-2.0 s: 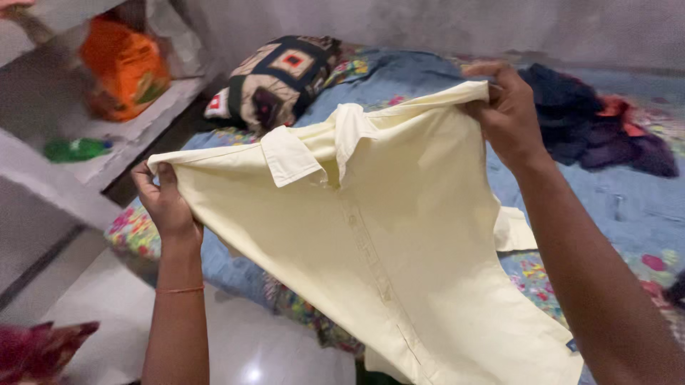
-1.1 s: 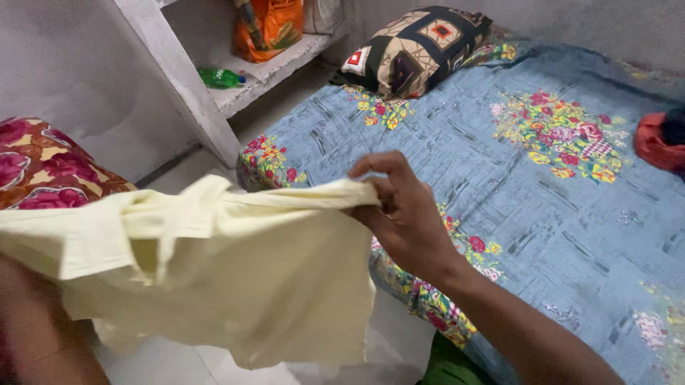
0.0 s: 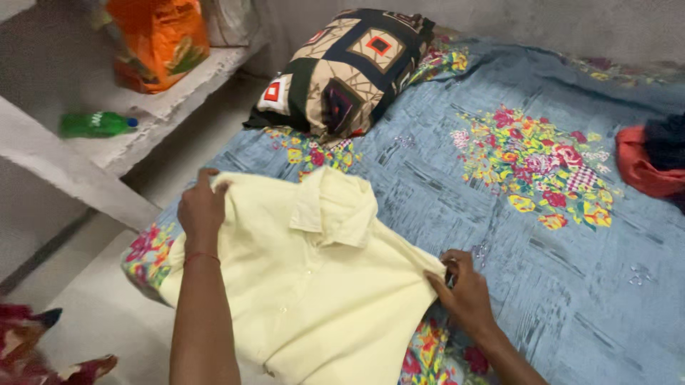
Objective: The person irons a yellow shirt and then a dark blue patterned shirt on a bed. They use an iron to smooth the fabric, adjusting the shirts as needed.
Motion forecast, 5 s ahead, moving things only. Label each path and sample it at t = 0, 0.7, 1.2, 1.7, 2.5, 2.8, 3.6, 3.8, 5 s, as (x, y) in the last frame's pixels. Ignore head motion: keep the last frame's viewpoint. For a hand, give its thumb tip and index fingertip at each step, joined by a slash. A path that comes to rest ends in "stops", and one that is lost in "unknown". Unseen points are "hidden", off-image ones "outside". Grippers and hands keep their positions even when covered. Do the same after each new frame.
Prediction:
pale yellow shirt: (305, 278) (295, 286) (304, 302) (299, 305) (294, 299) (252, 216) stops
dark blue patterned shirt: (666, 142) (666, 142) (666, 142) (666, 142) (666, 142) (666, 142) outside outside outside
left hand: (221, 181)/(207, 172) (267, 257)/(256, 254) outside (329, 353)/(318, 337) (323, 282)/(305, 252) (518, 268)/(515, 247) outside outside outside
right hand: (428, 275)/(446, 259) (418, 299)/(419, 283) (409, 365)/(399, 350) (368, 360)/(353, 326) (414, 308)/(404, 272) (535, 284)/(527, 256) outside outside outside

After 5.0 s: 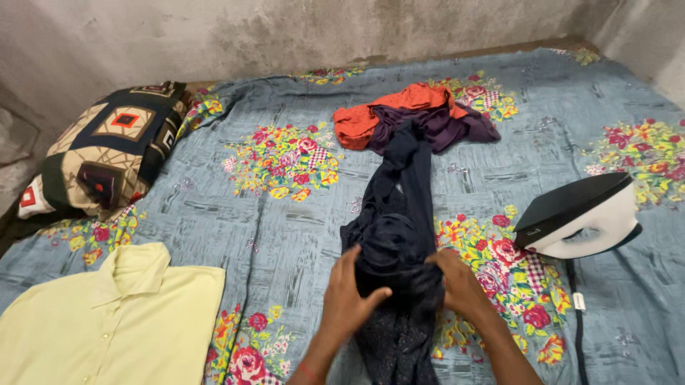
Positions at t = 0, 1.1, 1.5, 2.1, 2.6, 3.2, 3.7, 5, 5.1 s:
dark blue patterned shirt: (396, 257) (368, 295) (414, 267) (424, 272) (413, 230) (376, 194) (369, 229) (376, 271) (376, 269)
left hand: (392, 292)/(358, 252) (309, 274)/(314, 273) (371, 284)/(357, 232) (336, 326)/(332, 306) (341, 256)/(338, 264) (351, 234)/(361, 229) (327, 259)/(344, 246) (301, 259)/(280, 251) (303, 253)/(287, 249)
right hand: (428, 284)/(426, 265) (418, 306)/(403, 279) (468, 251)/(469, 224) (462, 232)/(467, 210) (472, 176)/(472, 150) (357, 260)/(323, 236) (408, 267)/(404, 241) (432, 244)/(451, 230) (433, 239)/(447, 229)

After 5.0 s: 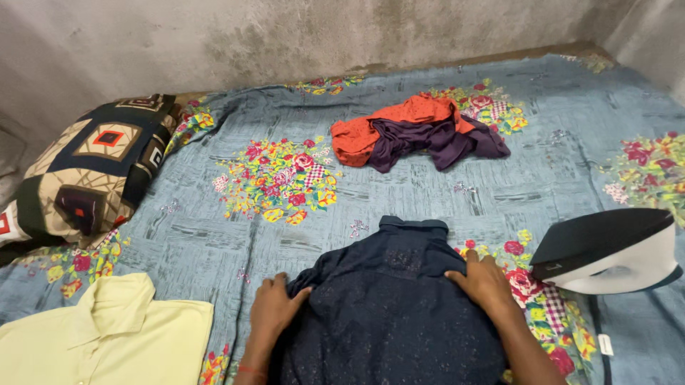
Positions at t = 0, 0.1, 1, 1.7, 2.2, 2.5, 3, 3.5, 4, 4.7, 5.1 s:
dark blue patterned shirt: (391, 315) (391, 313) (378, 276) (398, 277) (390, 253) (378, 245) (377, 242) (380, 250) (377, 273) (376, 287) (378, 288)
left hand: (306, 290)/(283, 280) (308, 283)/(291, 277) (291, 313)/(258, 290) (178, 339)/(181, 323) (99, 275)/(84, 266) (67, 258)/(64, 265) (105, 275)/(83, 276) (222, 233)/(214, 213) (446, 296)/(448, 274) (387, 267)/(390, 253) (375, 262)/(378, 250)
right hand: (447, 274)/(466, 258) (448, 268)/(462, 256) (418, 242)/(418, 220) (324, 294)/(320, 284) (308, 208)/(305, 198) (305, 199)/(310, 190) (279, 231)/(277, 211) (292, 235)/(289, 221) (467, 275)/(491, 256) (461, 315)/(469, 322) (452, 256)/(462, 260)

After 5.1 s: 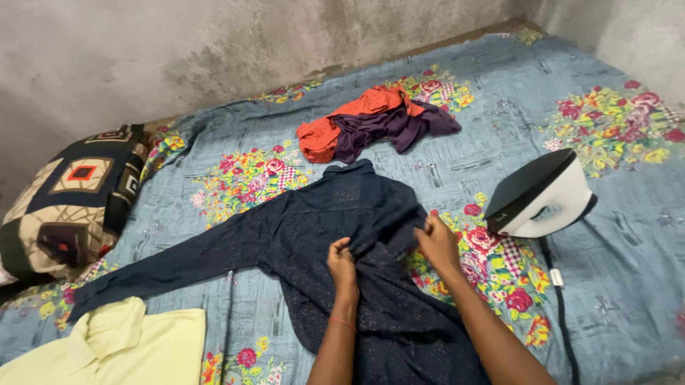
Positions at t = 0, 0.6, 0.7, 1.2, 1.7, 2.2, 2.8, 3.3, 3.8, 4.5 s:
dark blue patterned shirt: (353, 273) (343, 275) (342, 272) (347, 264) (346, 259) (331, 244) (348, 216) (358, 219) (354, 223) (354, 228)
left hand: (349, 250)/(350, 239) (427, 230)/(413, 225) (420, 216)/(420, 214) (413, 192)/(397, 165) (405, 216)/(410, 210) (382, 175)/(377, 170) (382, 144)/(371, 149) (419, 159)/(411, 153) (358, 167)/(352, 163) (322, 175)/(309, 163)
right hand: (414, 231)/(424, 233) (386, 199)/(382, 181) (387, 203)/(385, 176) (458, 249)/(460, 232) (489, 174)/(496, 165) (654, 36)/(681, 27) (647, 120)/outside (617, 170)/(617, 161) (586, 164)/(584, 155) (374, 209)/(372, 187)

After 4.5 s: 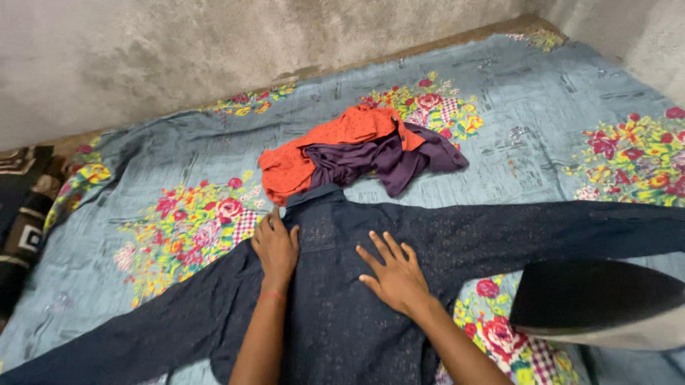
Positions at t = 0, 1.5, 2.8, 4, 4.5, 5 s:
dark blue patterned shirt: (337, 305) (361, 365) (374, 365) (353, 355) (347, 340) (347, 340)
left hand: (296, 230)/(278, 213) outside outside (499, 359)/(487, 354) outside outside/(225, 360)
right hand: (363, 281)/(360, 250) outside outside outside outside (417, 361)/(426, 319)

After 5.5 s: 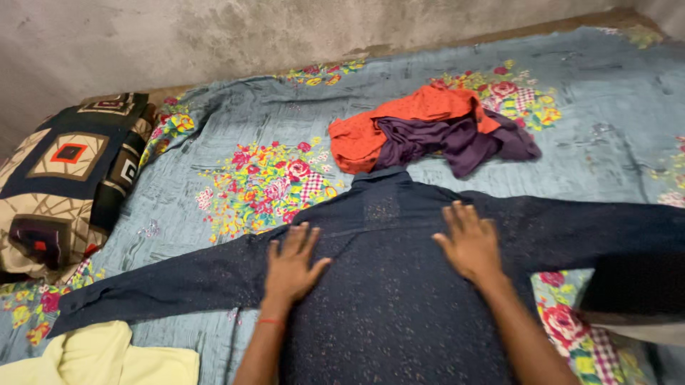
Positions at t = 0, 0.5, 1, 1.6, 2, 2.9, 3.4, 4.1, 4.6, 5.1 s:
dark blue patterned shirt: (391, 299) (391, 299) (391, 299) (363, 260) (386, 280) (386, 280) (386, 280) (386, 280) (389, 266) (385, 269)
left hand: (328, 259)/(316, 227) (348, 240)/(338, 210) (262, 250)/(252, 228) (80, 291)/(57, 309) (73, 283)/(48, 282) (328, 237)/(317, 207) (354, 230)/(331, 202) (469, 226)/(463, 195) (473, 222)/(461, 189) (467, 219)/(452, 188)
right hand: (430, 238)/(441, 208) (410, 223)/(423, 193) (330, 230)/(328, 202) (290, 247)/(283, 223) (288, 248)/(282, 222) (367, 224)/(378, 194) (434, 210)/(445, 186) outside outside outside

